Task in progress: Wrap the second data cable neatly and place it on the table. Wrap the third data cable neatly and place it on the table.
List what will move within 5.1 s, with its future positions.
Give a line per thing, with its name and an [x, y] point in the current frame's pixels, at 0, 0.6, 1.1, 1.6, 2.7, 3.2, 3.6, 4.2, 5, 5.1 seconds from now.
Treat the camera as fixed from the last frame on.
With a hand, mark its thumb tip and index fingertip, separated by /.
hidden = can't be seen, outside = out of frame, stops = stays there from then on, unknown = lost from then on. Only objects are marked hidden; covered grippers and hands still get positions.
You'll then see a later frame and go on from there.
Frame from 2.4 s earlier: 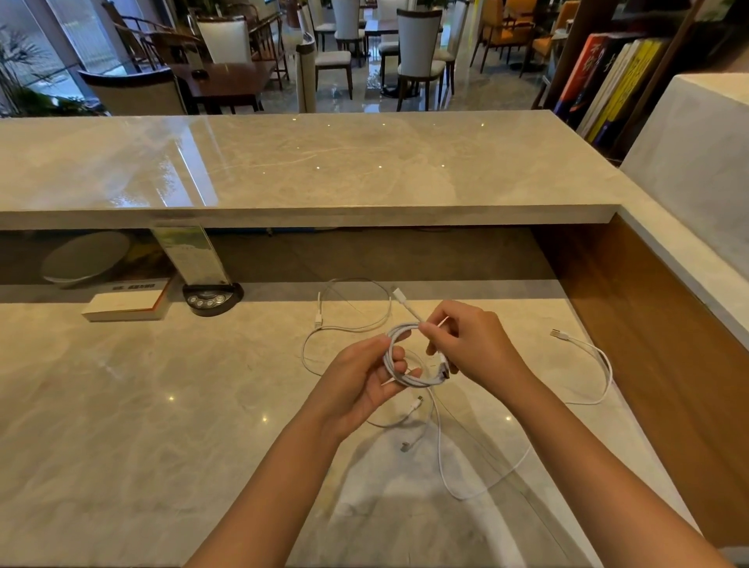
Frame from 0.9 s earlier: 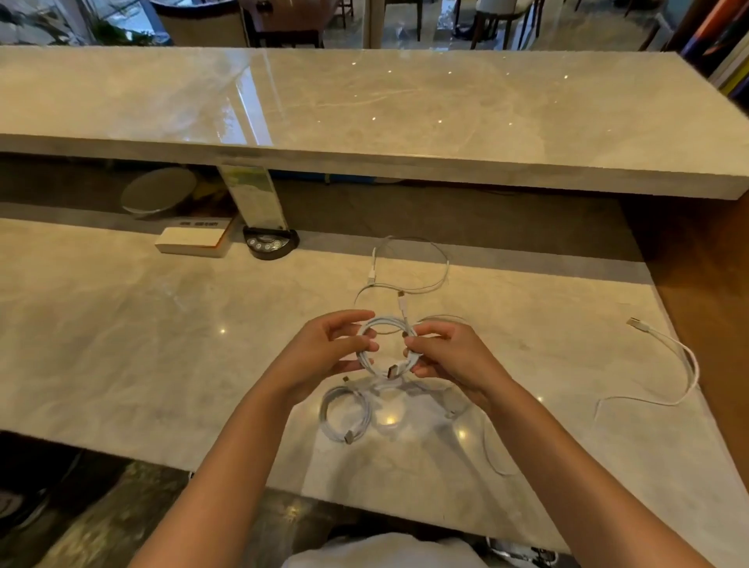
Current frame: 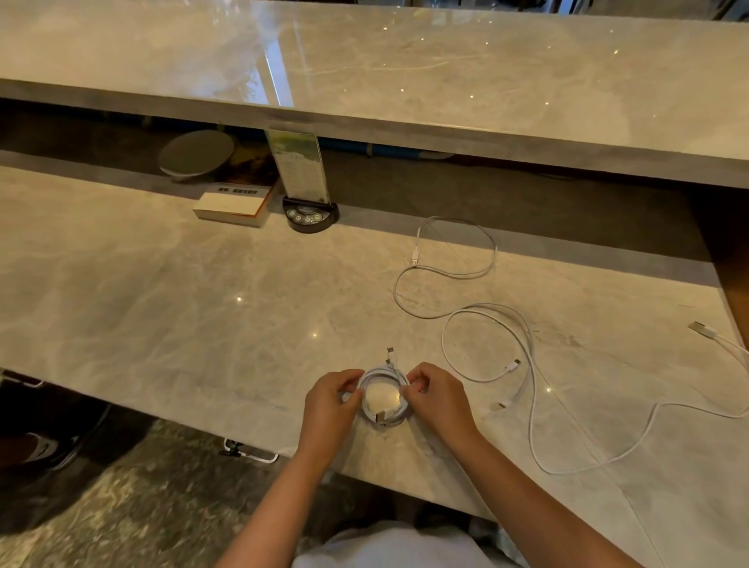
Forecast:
white data cable: [383, 395] [384, 399] [429, 393] stops
white data cable: [548, 468] [548, 468] [548, 468] [571, 463] [610, 334] [584, 288] [543, 312] [598, 347] [566, 328] [562, 321]
left hand: [361, 390]/[363, 371] [372, 380]/[371, 356] [496, 380]/[500, 349] [563, 490]/[573, 467] [640, 313]/[652, 256] [644, 288]/[683, 280] [573, 307]/[592, 319] [670, 330]/[685, 361] [607, 292]/[626, 314] [599, 287]/[615, 313]
right hand: [404, 386]/[407, 384] [405, 380]/[414, 371] [552, 413]/[555, 393] [624, 488]/[617, 459] [722, 350]/[707, 343] [730, 341]/[705, 335] outside [670, 314]/[671, 316] [673, 305]/[697, 264] [666, 302]/[684, 263]

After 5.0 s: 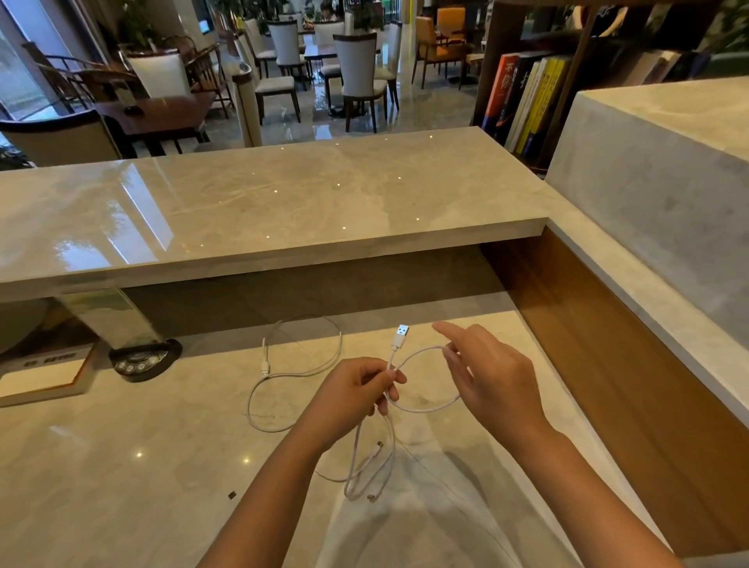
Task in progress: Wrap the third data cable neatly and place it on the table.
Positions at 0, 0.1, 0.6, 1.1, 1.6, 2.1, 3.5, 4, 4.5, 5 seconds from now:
white data cable: [400, 396] [393, 391] [360, 389] [367, 385] [371, 383] [375, 376] [297, 340] [325, 352] [341, 350] [330, 371]
left hand: [390, 366]/[409, 381] [382, 365]/[401, 383] [357, 365]/[374, 373] [353, 350]/[369, 359] [353, 358]/[377, 364] [356, 363]/[374, 367] [251, 298]/[259, 287] [255, 322]/[264, 313] [318, 332]/[329, 323] [306, 348]/[318, 343]
right hand: [440, 360]/[436, 326] [437, 359]/[430, 326] [375, 357]/[374, 378] [375, 351]/[381, 343] [397, 329]/[399, 327] [403, 326]/[400, 324] [452, 361]/[449, 368] [486, 272]/[474, 260] [347, 412]/[328, 401] [414, 408]/[412, 420]

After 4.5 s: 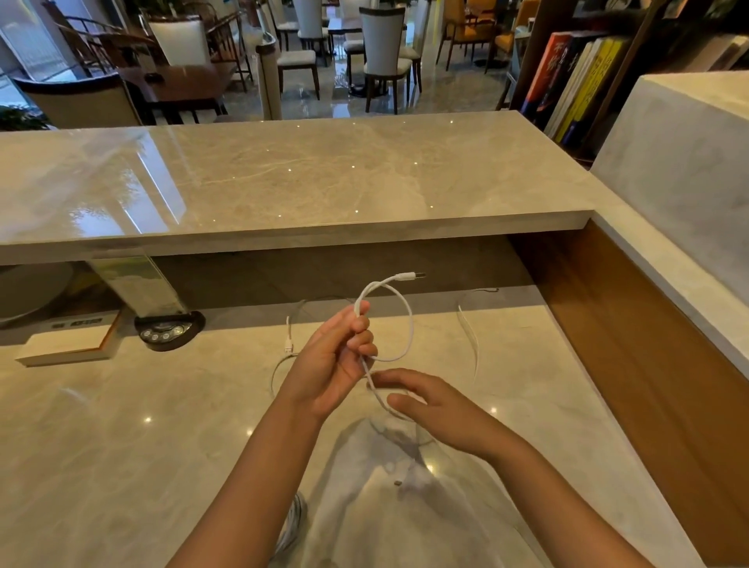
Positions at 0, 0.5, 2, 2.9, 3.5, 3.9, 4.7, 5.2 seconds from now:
white data cable: [382, 334] [370, 354] [357, 348] [388, 374] [380, 354] [368, 344] [393, 350] [404, 358]
left hand: [358, 313]/[370, 306] [349, 329]/[359, 325] [341, 323]/[344, 318] [375, 359]/[387, 362] [369, 344]/[388, 336] [346, 332]/[354, 325] [369, 341]/[376, 336] [384, 348]/[389, 340]
right hand: [382, 397]/[363, 385] [449, 398]/[448, 410] [409, 401]/[402, 410] [432, 325]/[431, 342] [372, 378]/[368, 357] [380, 388]/[376, 373] [456, 357]/[449, 337] [422, 369]/[410, 349]

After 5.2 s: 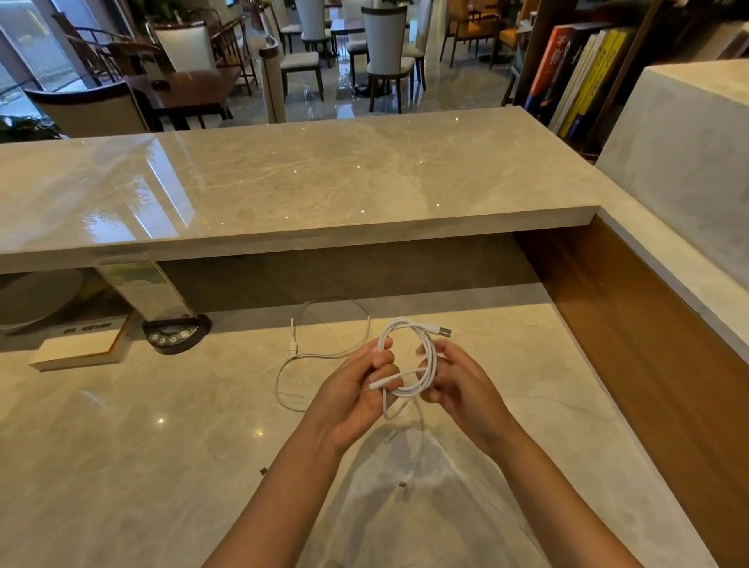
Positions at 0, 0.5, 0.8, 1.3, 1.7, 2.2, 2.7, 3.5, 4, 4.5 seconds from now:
white data cable: [406, 360] [404, 354] [406, 352] [413, 358] [415, 373] [403, 364] [409, 356] [408, 375] [413, 387] [410, 387]
left hand: [385, 350]/[391, 342] [384, 349]/[391, 340] [387, 345]/[392, 337] [387, 348]/[405, 347] [392, 348]/[407, 358] [381, 335]/[410, 339] [377, 342]/[400, 344] [381, 349]/[396, 356] [386, 362]/[395, 363] [389, 366]/[397, 365]
right hand: [424, 370]/[411, 351] [412, 368]/[408, 350] [422, 352]/[418, 352] [499, 341]/[492, 325] [439, 350]/[423, 359] [407, 341]/[406, 348] [441, 309]/[430, 313] [429, 350]/[413, 356] [441, 371]/[427, 381] [414, 374]/[411, 363]

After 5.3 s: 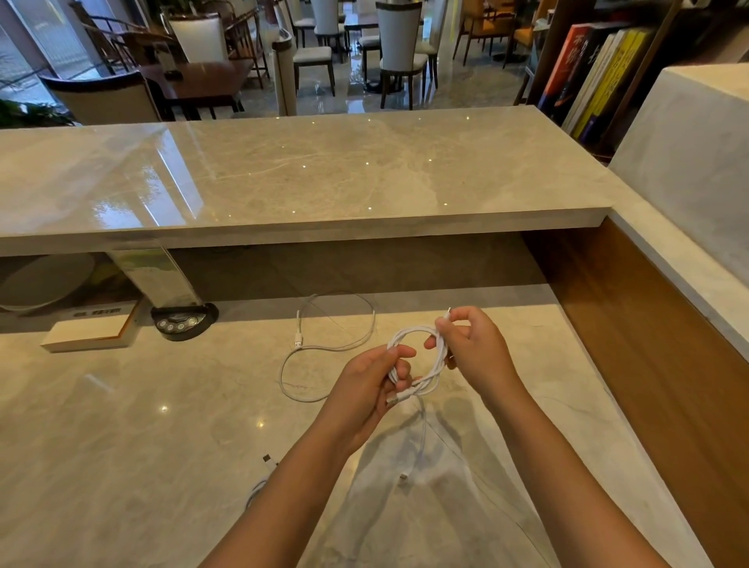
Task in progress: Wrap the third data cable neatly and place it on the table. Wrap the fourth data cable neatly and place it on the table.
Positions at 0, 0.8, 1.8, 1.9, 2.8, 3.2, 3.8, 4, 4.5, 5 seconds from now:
white data cable: [417, 361] [340, 402] [275, 504] [277, 504] [294, 510] stops
white data cable: [314, 349] [314, 349] [314, 349] [314, 349] [314, 349] [314, 349] [360, 371] [368, 372] [375, 380] [335, 329]
left hand: [395, 347]/[416, 349] [311, 406]/[322, 402] [246, 511]/[239, 497] [247, 513]/[245, 498] [296, 379]/[293, 347] [311, 383]/[320, 342] [354, 374]/[348, 372] [367, 347]/[367, 352] [345, 299]/[357, 301] [319, 277]/[333, 281]
right hand: [438, 315]/[437, 318] [358, 404]/[356, 394] [293, 480]/[288, 475] [293, 480]/[288, 475] [337, 365]/[331, 336] [367, 359]/[354, 335] [385, 367]/[381, 364] [385, 351]/[386, 350] [430, 321]/[426, 327] [485, 312]/[477, 324]

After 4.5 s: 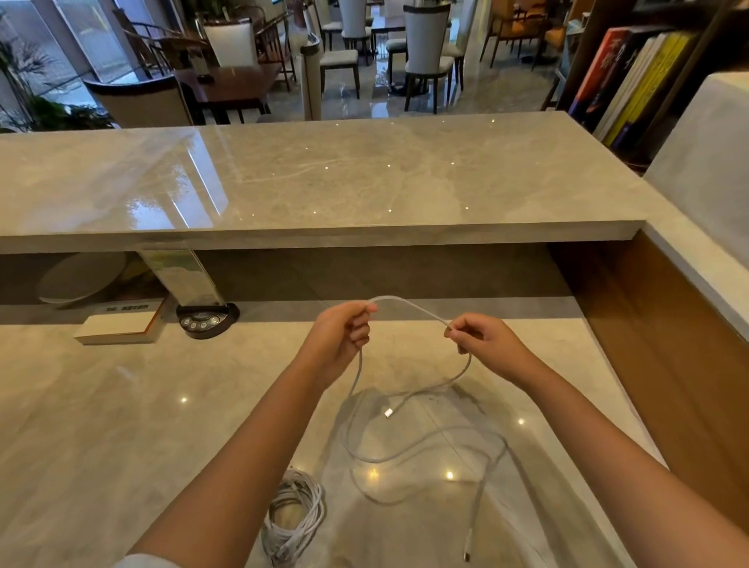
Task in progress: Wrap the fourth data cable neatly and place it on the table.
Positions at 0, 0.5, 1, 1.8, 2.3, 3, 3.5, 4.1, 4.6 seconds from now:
white data cable: [392, 392] [353, 336] [431, 381] [468, 368] [482, 364] [457, 371] [459, 365] [472, 362] [469, 352]
left hand: [364, 306]/[376, 309] [339, 284]/[352, 290] [438, 339]/[461, 357] [460, 327]/[479, 319] [471, 339]/[466, 319] [449, 325]/[459, 341] [437, 322]/[460, 333] [446, 324]/[468, 336] [448, 323]/[472, 323]
right hand: [450, 332]/[445, 338] [506, 325]/[497, 337] [454, 331]/[456, 328] [468, 316]/[466, 324] [479, 313]/[480, 315] [465, 348]/[464, 303] [485, 314]/[486, 307] [504, 303]/[515, 290] [499, 284]/[504, 264]

